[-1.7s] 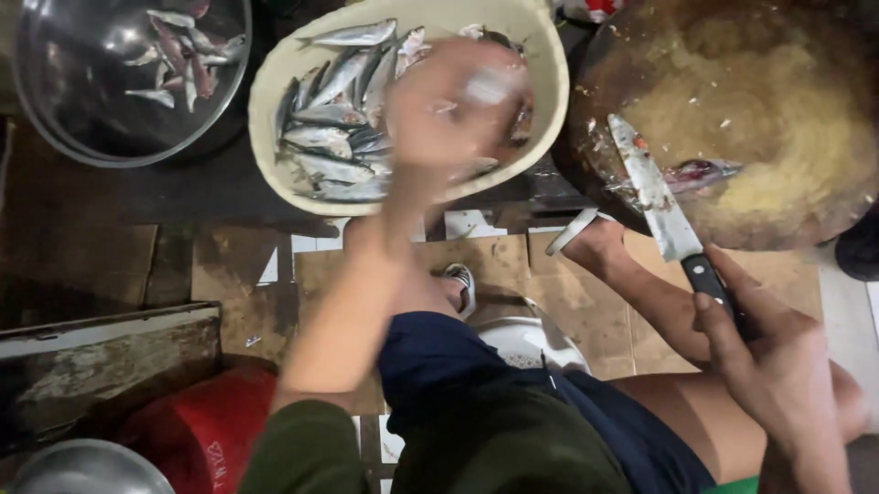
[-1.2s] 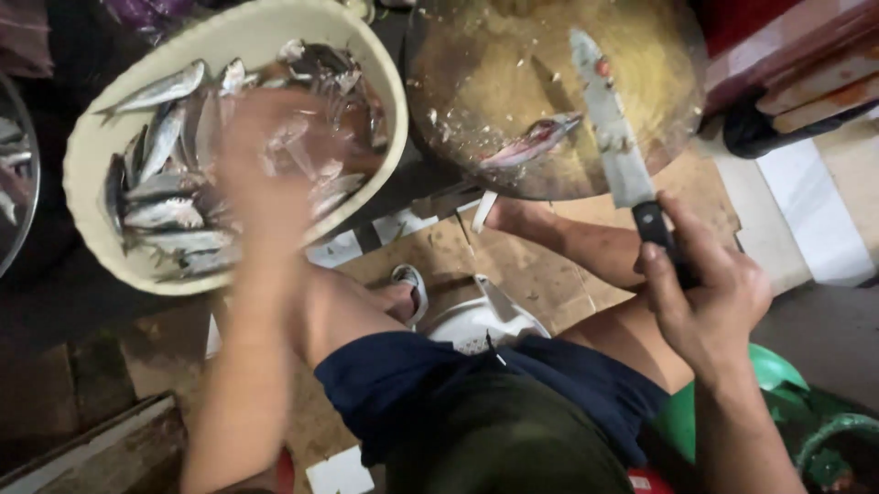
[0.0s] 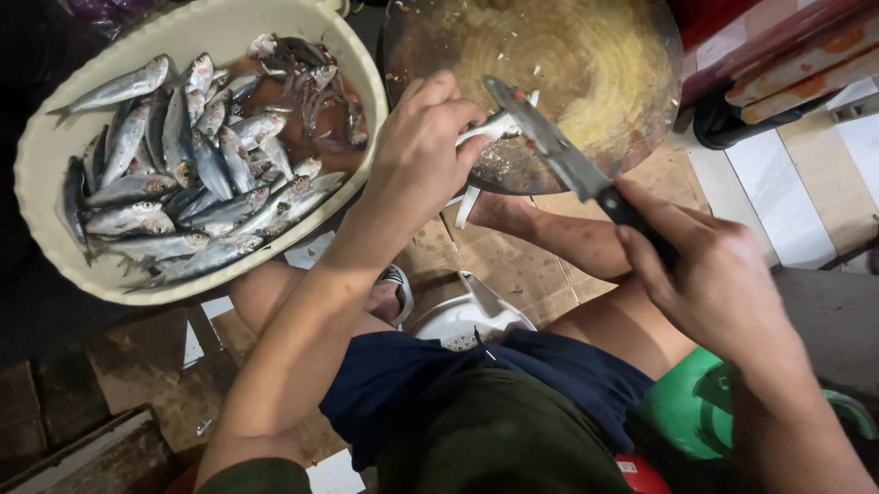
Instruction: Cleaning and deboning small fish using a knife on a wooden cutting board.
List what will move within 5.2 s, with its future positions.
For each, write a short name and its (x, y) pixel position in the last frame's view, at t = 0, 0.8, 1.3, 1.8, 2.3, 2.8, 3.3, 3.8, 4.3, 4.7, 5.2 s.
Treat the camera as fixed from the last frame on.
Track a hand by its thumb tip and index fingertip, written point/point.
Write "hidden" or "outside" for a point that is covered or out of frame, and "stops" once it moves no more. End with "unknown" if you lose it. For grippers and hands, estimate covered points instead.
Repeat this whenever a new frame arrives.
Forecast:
black-handled kitchen knife: (574, 167) (561, 176) (549, 177) (535, 168) (528, 170) (522, 173) (521, 182) (517, 182) (507, 175) (510, 171) (602, 127)
small partly filleted fish: (492, 128) (496, 133) (492, 131) (486, 124) (486, 119) (485, 137) (483, 147) (485, 150) (476, 150) stops
small fish fillet: hidden hidden hidden hidden hidden hidden hidden hidden (440, 134) (334, 99) hidden
left hand: (488, 144)/(479, 112) (487, 143)/(482, 127) (483, 143)/(484, 130) (464, 148)/(463, 142) (464, 140)/(472, 136) (453, 142)/(449, 145) (451, 140)/(450, 144) (477, 162)/(486, 119) (449, 136)/(457, 122) (329, 104)/(339, 92) (41, 128)/outside
right hand: (625, 234)/(624, 179) (623, 244)/(610, 196) (607, 239)/(597, 193) (592, 228)/(586, 181) (580, 221)/(566, 180) (574, 227)/(561, 181) (573, 239)/(564, 190) (562, 235)/(552, 181) (566, 229)/(554, 177) (568, 229)/(560, 181) (635, 210)/(644, 162)

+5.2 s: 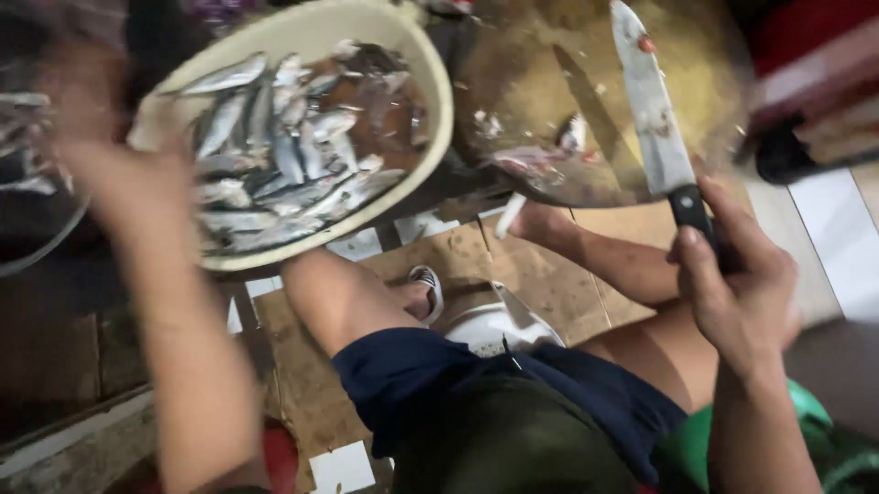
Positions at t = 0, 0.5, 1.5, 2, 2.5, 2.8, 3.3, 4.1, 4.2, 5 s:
black-handled kitchen knife: (663, 144) (680, 159) (655, 163) (660, 196) (662, 227) (637, 198) (618, 191) (607, 190) (600, 185) (652, 201)
small partly filleted fish: (536, 156) (571, 139) hidden hidden hidden hidden hidden hidden hidden hidden
small silver fish: hidden hidden (411, 67) (568, 151) (562, 154) (562, 153) (561, 145) (572, 139) (572, 145) (604, 152)
left hand: (163, 103)/(96, 57) (556, 127)/(571, 131) (427, 68)/(418, 63) (554, 172)/(559, 143) (551, 176)/(554, 152) (550, 175)/(553, 155) (547, 171)/(555, 148) (563, 172)/(568, 158) (555, 173)/(558, 149) (569, 182)/(569, 159)
right hand: (689, 228)/(705, 182) (699, 244)/(716, 199) (677, 246)/(698, 200) (699, 278)/(709, 231) (713, 303)/(715, 249) (685, 274)/(686, 220) (672, 264)/(669, 215) (658, 258)/(654, 209) (649, 248)/(647, 200) (702, 273)/(697, 229)

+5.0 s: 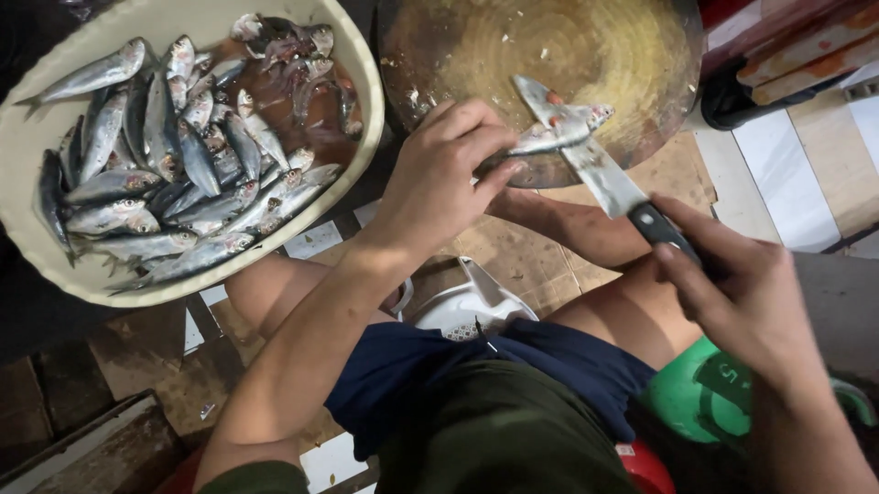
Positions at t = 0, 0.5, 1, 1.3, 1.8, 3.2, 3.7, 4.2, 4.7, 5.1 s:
black-handled kitchen knife: (607, 178) (628, 177) (630, 183) (602, 182) (592, 175) (590, 179) (571, 179) (544, 178) (553, 200) (535, 164)
small silver fish: (552, 132) (549, 128) (548, 129) (552, 125) (540, 113) (539, 118) (527, 115) (521, 107) (529, 106) (512, 106)
left hand: (517, 168)/(515, 142) (513, 158)/(510, 137) (521, 157)/(518, 136) (520, 153)/(517, 139) (510, 150)/(514, 149) (510, 152)/(507, 152) (491, 151)/(490, 152) (482, 148)/(493, 147) (505, 166)/(518, 132) (477, 149)/(476, 135)
right hand: (662, 252)/(654, 205) (683, 256)/(681, 204) (686, 256)/(682, 210) (658, 253)/(654, 207) (650, 243)/(642, 193) (652, 246)/(642, 194) (636, 247)/(624, 195) (602, 239)/(592, 186) (586, 248)/(585, 192) (593, 225)/(582, 170)

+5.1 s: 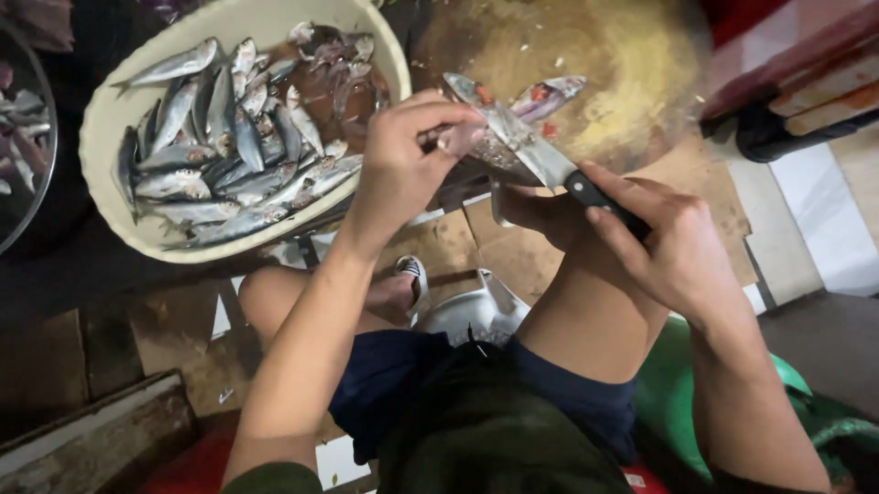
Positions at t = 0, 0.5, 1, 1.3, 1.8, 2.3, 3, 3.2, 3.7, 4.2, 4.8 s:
black-handled kitchen knife: (541, 156) (522, 158) (535, 154) (588, 114) (616, 129) (592, 149) (589, 146) (590, 152) (573, 131) (572, 139) (568, 144)
small silver fish: (538, 103) (538, 103) (538, 103) (538, 103) (542, 95) (499, 100) (501, 96) (501, 98) (502, 96) (501, 102) (496, 101)
small fish fillet: (457, 137) (425, 130) (192, 81) hidden hidden hidden hidden hidden hidden hidden hidden
left hand: (486, 134)/(487, 124) (432, 132)/(435, 120) (201, 65)/(214, 66) outside (532, 113)/(539, 96) (492, 103)/(488, 76) (490, 115)/(483, 86) (487, 119)/(481, 85) (488, 115)/(479, 81) (487, 113)/(483, 88) (471, 115)/(468, 101)
right hand: (592, 214)/(585, 164) (577, 214)/(569, 166) (591, 214)/(585, 177) (620, 194)/(633, 152) (639, 209)/(653, 165) (636, 223)/(640, 178) (645, 213)/(645, 160) (643, 221)/(643, 162) (621, 200)/(621, 142) (634, 197)/(623, 155) (632, 199)/(620, 154)

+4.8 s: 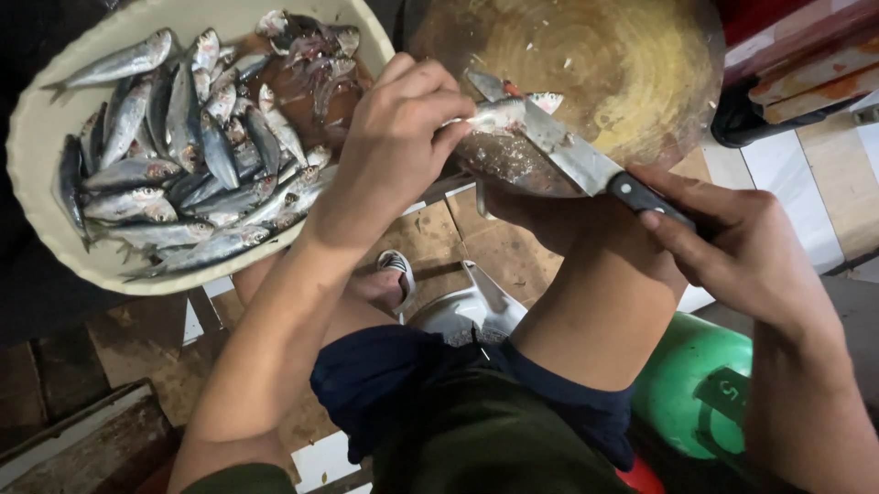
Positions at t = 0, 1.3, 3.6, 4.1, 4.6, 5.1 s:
black-handled kitchen knife: (580, 159) (554, 164) hidden hidden (591, 141) (540, 158)
small silver fish: (504, 114) (507, 122) hidden hidden (521, 125) (510, 125)
right hand: (650, 220)/(634, 170) (611, 215)/(602, 170) (689, 181)/(608, 150) (625, 192)/(599, 162) (622, 189)/(613, 141) (593, 215)/(583, 170)

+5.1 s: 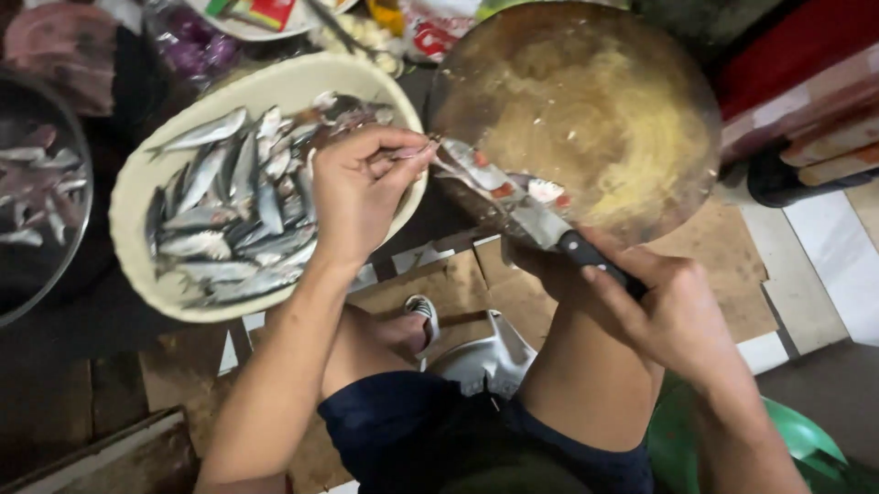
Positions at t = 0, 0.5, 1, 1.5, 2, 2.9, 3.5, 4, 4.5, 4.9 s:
black-handled kitchen knife: (540, 220) (549, 222) (601, 181) (628, 170) (627, 167) (619, 190) (562, 230) (538, 221) (578, 218) (621, 205)
small silver fish: (519, 188) (519, 188) (519, 188) (530, 194) (368, 137) hidden hidden hidden hidden hidden
small dark-backed silver fish: hidden hidden hidden hidden hidden (295, 127) (521, 212) stops
small fish fillet: (409, 150) (263, 128) (24, 189) hidden hidden hidden hidden hidden hidden hidden
left hand: (435, 152)/(426, 141) (282, 116)/(263, 116) (47, 196)/(26, 144) (511, 196)/(519, 204) (329, 191)/(309, 190) (297, 136)/(296, 114) (540, 233)/(558, 177) (375, 169)/(360, 158) (373, 173)/(342, 173) (310, 166)/(323, 192)
right hand: (590, 274)/(581, 232) (600, 274)/(598, 233) (624, 266)/(638, 220) (647, 264)/(671, 220) (644, 256)/(671, 214) (644, 272)/(664, 234) (596, 274)/(597, 228) (594, 262)/(589, 223) (627, 273)/(643, 240) (659, 280)/(682, 223)

